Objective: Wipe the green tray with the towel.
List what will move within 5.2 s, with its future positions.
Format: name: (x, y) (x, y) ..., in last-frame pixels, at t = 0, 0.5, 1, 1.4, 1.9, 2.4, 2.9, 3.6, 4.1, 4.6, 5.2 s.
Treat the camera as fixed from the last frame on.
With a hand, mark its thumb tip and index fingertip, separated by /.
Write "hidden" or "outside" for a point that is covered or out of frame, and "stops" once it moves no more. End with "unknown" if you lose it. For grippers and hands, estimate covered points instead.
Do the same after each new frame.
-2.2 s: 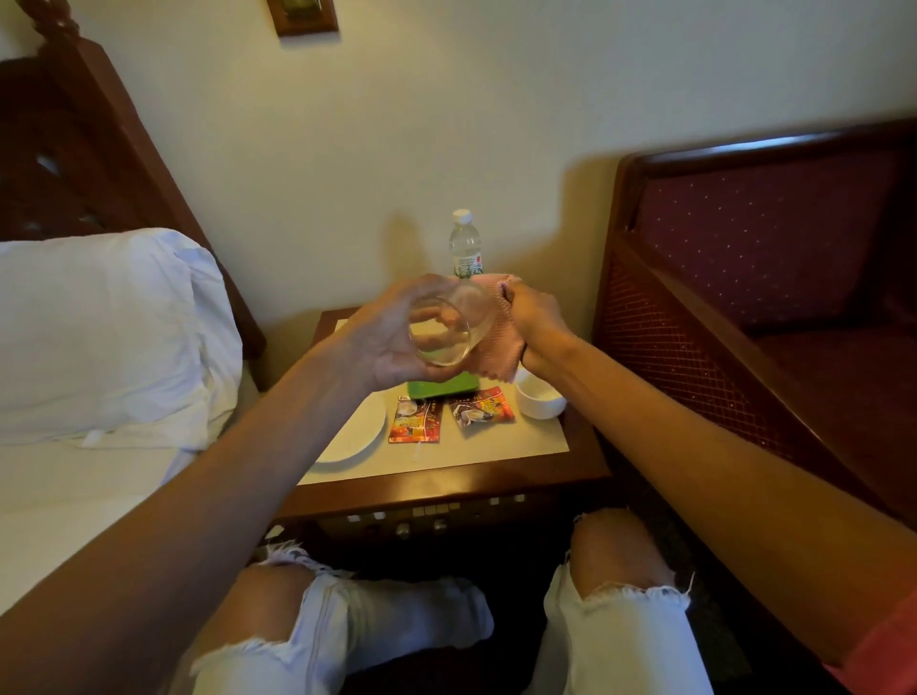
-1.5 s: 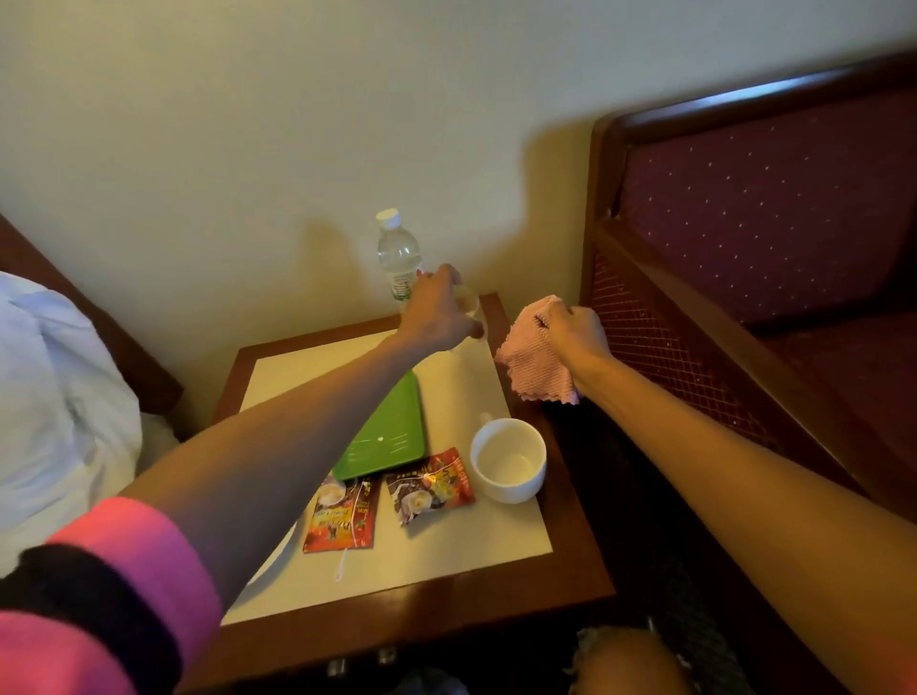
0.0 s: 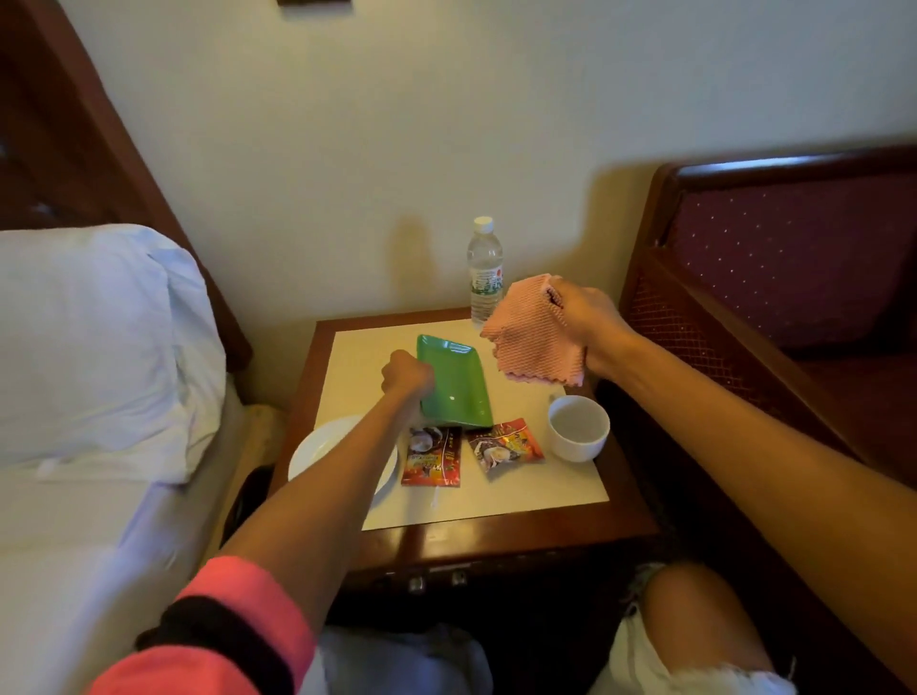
pink towel: (533, 332) (456, 335) (467, 347) (483, 343) (482, 338) (503, 303) (497, 299) (456, 339) (452, 320) (479, 263) (511, 308)
green rectangular tray: (453, 381) (432, 345) (440, 348) (453, 328) (459, 348) (479, 363) (463, 348) (428, 315) (423, 296) (466, 318) (468, 298)
left hand: (418, 372)/(414, 374) (400, 331)/(431, 329) (401, 326)/(454, 328) (402, 321)/(459, 321) (415, 322)/(468, 326) (431, 323)/(483, 321) (406, 287)/(479, 303) (373, 289)/(447, 296) (366, 284)/(436, 291) (412, 265)/(453, 285) (418, 245)/(460, 268)
right hand: (548, 278)/(532, 299) (418, 352)/(426, 358) (438, 393)/(417, 345) (439, 404)/(418, 348) (449, 387)/(424, 338) (466, 363)/(443, 308) (438, 346)/(433, 290) (419, 399)/(412, 338) (413, 372)/(399, 320) (473, 266)/(508, 227) (509, 281)/(511, 295)

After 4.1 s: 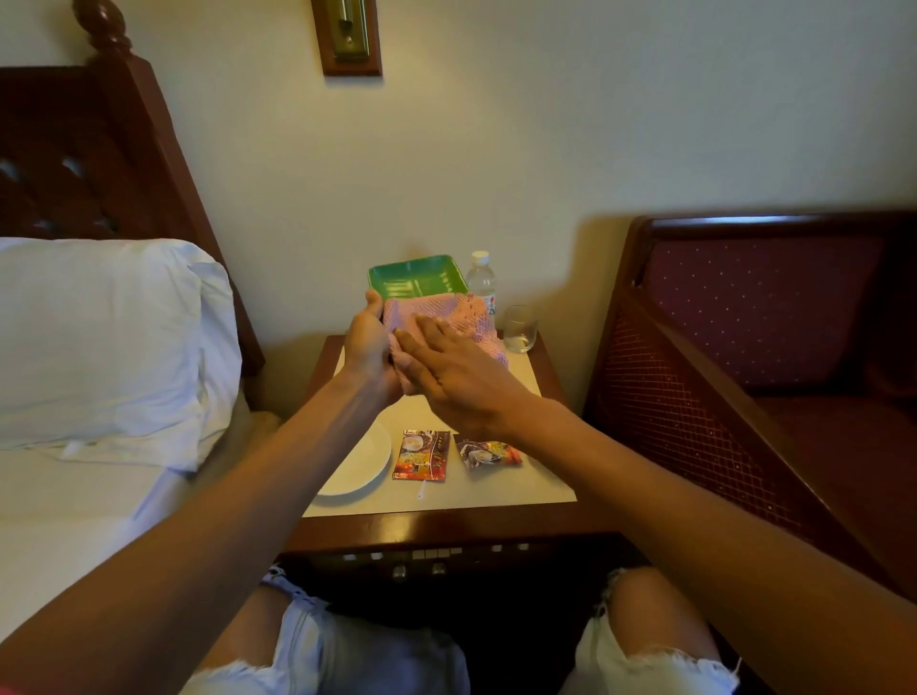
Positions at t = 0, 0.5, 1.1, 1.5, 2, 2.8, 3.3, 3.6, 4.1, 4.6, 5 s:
pink towel: (444, 324) (469, 281) (494, 319) (495, 340) (521, 342) (523, 351) (515, 341) (524, 322) (516, 340) (529, 322) (543, 342)
green rectangular tray: (423, 308) (458, 327) (460, 309) (452, 309) (474, 364) (459, 333) (485, 321) (500, 368) (446, 331) (477, 340) (487, 322)
left hand: (378, 293)/(434, 302) (415, 278)/(447, 297) (421, 263)/(453, 284) (410, 274)/(441, 292) (458, 338)/(447, 343) (435, 332)/(436, 327) (480, 315)/(471, 311) (487, 357)/(490, 355) (428, 344)/(433, 346) (440, 328)/(442, 344) (478, 359)/(453, 286)
right hand: (410, 362)/(402, 322) (463, 282)/(494, 255) (492, 297)/(495, 310) (492, 314)/(489, 339) (502, 333)/(512, 348) (521, 322)/(514, 353) (515, 317)/(508, 353) (520, 298)/(511, 328) (507, 324)/(507, 345) (522, 311)/(523, 339) (535, 323)/(526, 348)

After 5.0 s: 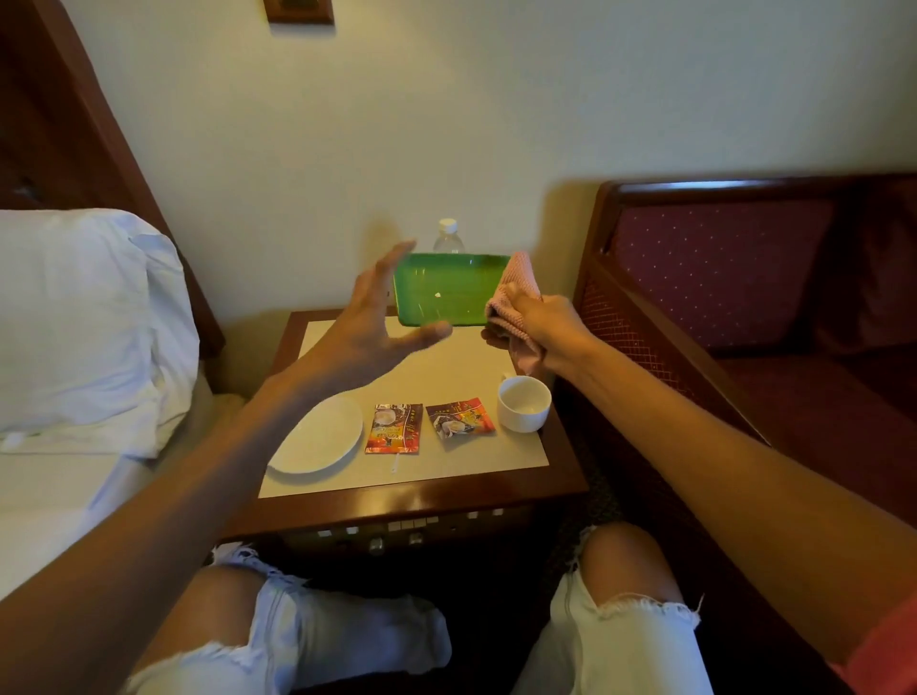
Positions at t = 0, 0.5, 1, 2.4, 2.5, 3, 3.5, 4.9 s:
pink towel: (513, 308) (527, 294) (493, 294) (490, 303) (514, 316) (537, 317) (496, 328) (499, 298)
green rectangular tray: (456, 289) (463, 323) (467, 340) (473, 339) (481, 335) (491, 323) (458, 302) (433, 293)
left hand: (446, 326)/(418, 251) (456, 292)/(452, 310) (425, 288)/(450, 295) (456, 282)/(484, 293) (451, 279)/(480, 292) (465, 297)/(478, 298) (446, 265)/(433, 282) (409, 255)/(404, 262)
right hand: (504, 289)/(495, 315) (537, 272)/(516, 285) (497, 291)/(502, 279) (492, 266)/(506, 263) (513, 270)/(510, 287) (541, 280)/(523, 314) (504, 277)/(474, 324) (515, 243)/(488, 289)

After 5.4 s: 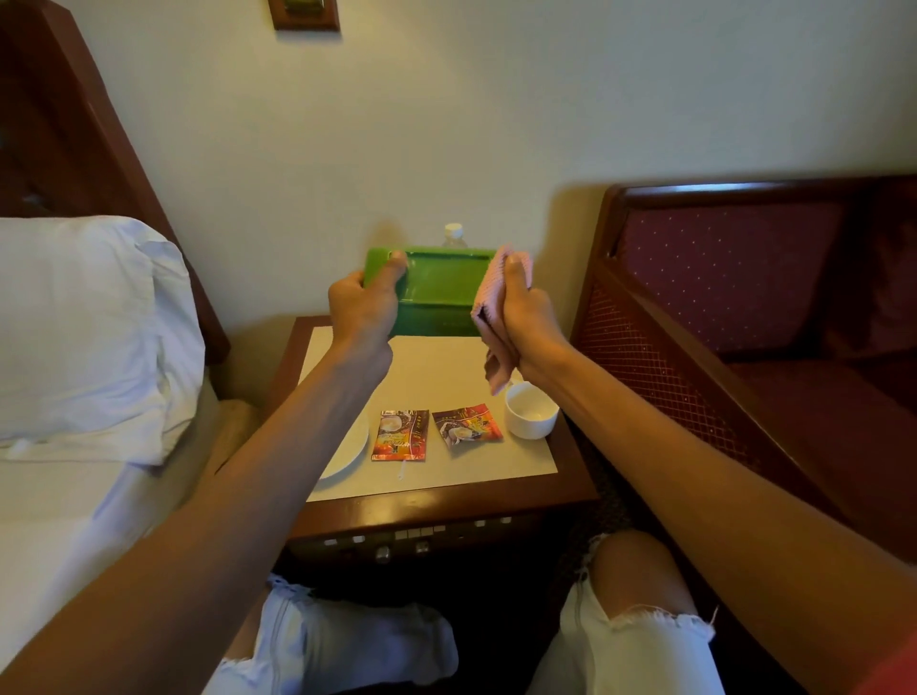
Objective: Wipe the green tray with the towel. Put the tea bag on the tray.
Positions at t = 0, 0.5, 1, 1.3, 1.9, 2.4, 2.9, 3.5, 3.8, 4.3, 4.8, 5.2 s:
pink towel: (496, 312) (520, 306) (505, 298) (470, 337) (496, 319) (514, 374) (528, 315) (528, 341) (533, 342) (531, 315) (402, 339) (348, 366)
green rectangular tray: (434, 292) (463, 350) (466, 347) (413, 300) (436, 323) (463, 337) (476, 307) (480, 343) stops
left hand: (406, 258)/(405, 273) (466, 295)/(475, 309) (442, 308)/(456, 312) (385, 274)/(394, 278) (406, 290)/(409, 295) (439, 325)/(437, 299) (439, 280)/(453, 292) (460, 355)/(442, 334) (464, 361)/(444, 339) (467, 362)/(451, 342) (385, 343)/(385, 337) (355, 381)/(347, 360)
right hand: (511, 259)/(482, 303) (500, 254)/(494, 294) (507, 253)/(492, 287) (483, 287)/(469, 328) (501, 268)/(486, 314) (524, 281)/(492, 354) (502, 278)/(506, 303) (510, 330)/(522, 331) (512, 330)/(521, 329) (517, 295)/(519, 306) (401, 300)/(395, 311) (421, 381)/(423, 369)

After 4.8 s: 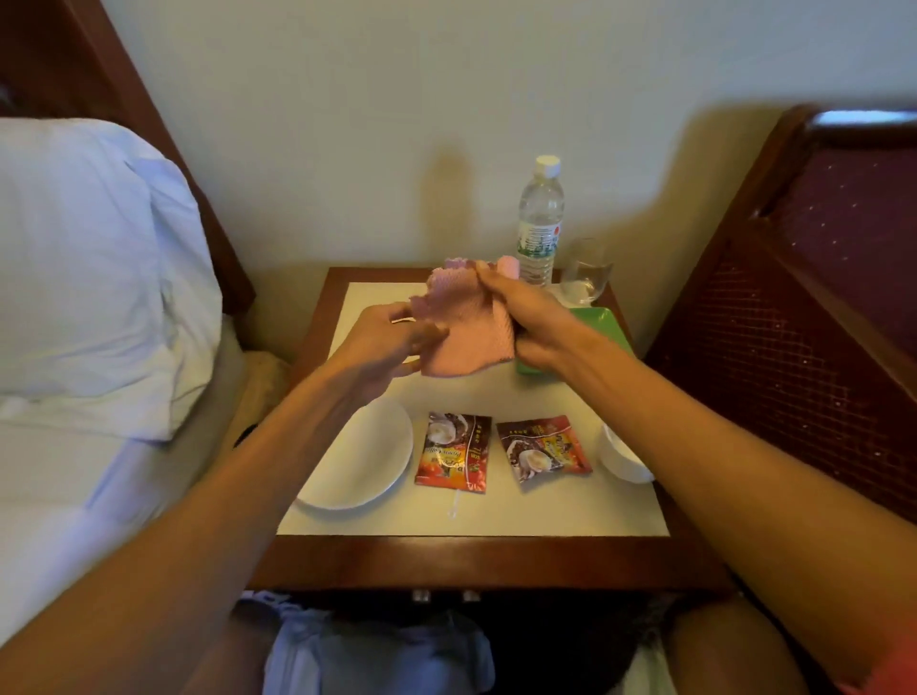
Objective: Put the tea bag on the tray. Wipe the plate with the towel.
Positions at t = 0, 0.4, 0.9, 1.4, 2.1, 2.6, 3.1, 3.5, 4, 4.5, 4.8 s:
pink towel: (466, 321) (391, 349) (384, 351) (384, 351) (384, 351) (384, 351) (384, 351) (384, 351) (384, 351) (405, 348) (399, 357)
red drink sachet: (454, 451) (454, 451) (457, 444) (455, 369) (544, 343) stops
red drink sachet: (543, 449) (543, 449) (543, 463) (549, 406) (593, 336) (590, 338) (600, 338) stops
white cup: (625, 456) (625, 456) (625, 456) (625, 456) (625, 456) (625, 456) (625, 456) (625, 440) (502, 395) (473, 395) (473, 395)
thin white plastic stirrer: (454, 502) (454, 502) (454, 502) (454, 502) (454, 502) (454, 502) (470, 493) (460, 457) (459, 448) (458, 439) (458, 439)
left hand: (445, 329)/(443, 318) (400, 375)/(391, 342) (464, 455)/(450, 398) (447, 358)/(442, 328) (543, 343)/(514, 306) (543, 340)/(532, 319) (489, 437)/(476, 431) (455, 412)/(464, 415) (384, 370)/(383, 361) (387, 343)/(396, 344) (347, 299)/(365, 301)
right hand: (471, 269)/(459, 281) (489, 384)/(490, 364) (531, 474)/(509, 419) (535, 403)/(531, 388) (597, 339)/(622, 319) (599, 339)/(626, 319) (655, 403)/(655, 381) (625, 502)/(621, 419) (489, 445)/(510, 375) (462, 424)/(516, 348) (414, 396)/(433, 294)

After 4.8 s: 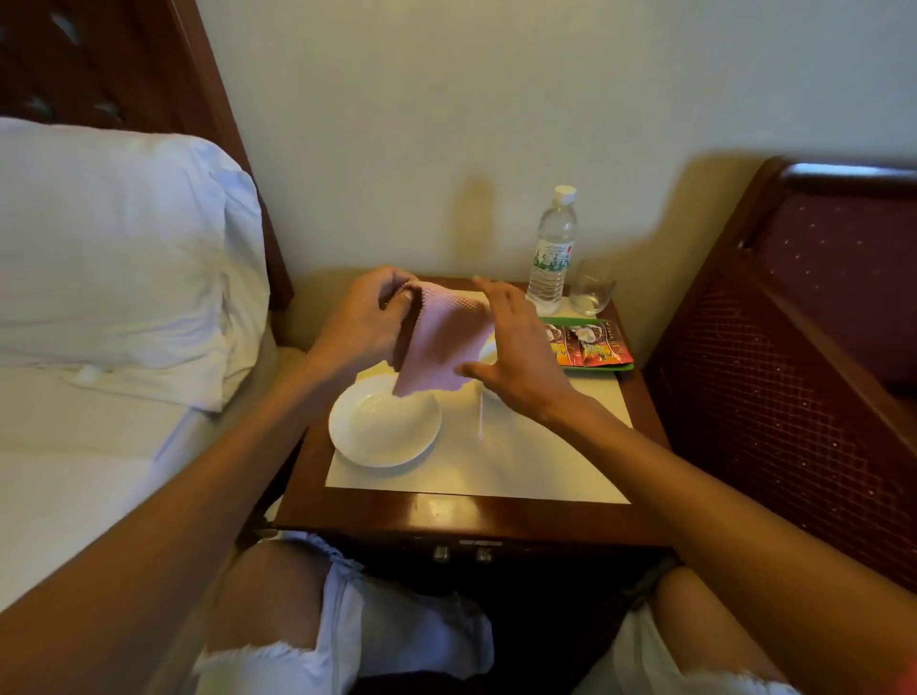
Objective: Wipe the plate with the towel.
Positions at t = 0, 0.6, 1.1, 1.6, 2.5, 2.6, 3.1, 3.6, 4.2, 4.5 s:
pink towel: (441, 337) (480, 374) (495, 375) (492, 394) (545, 359) (559, 346) (572, 350) (571, 356) (605, 331) (556, 372)
white round plate: (385, 420) (385, 420) (385, 420) (385, 420) (407, 408) (420, 393) (521, 365) (563, 371) (543, 358) (541, 354)
left hand: (406, 286)/(419, 288) (453, 305)/(447, 287) (480, 310)/(475, 328) (485, 322)/(479, 330) (359, 378)/(359, 375) (371, 355)/(381, 357) (474, 335)/(504, 339) (508, 326)/(555, 343) (488, 308)/(532, 325) (483, 302)/(532, 328)
right hand: (452, 369)/(472, 287) (489, 306)/(504, 357) (514, 312)/(524, 370) (504, 376)/(491, 360) (563, 329)/(551, 322) (583, 308)/(565, 311) (528, 403)/(525, 340) (532, 409)/(517, 350) (579, 382)/(557, 328) (544, 440)/(512, 378)

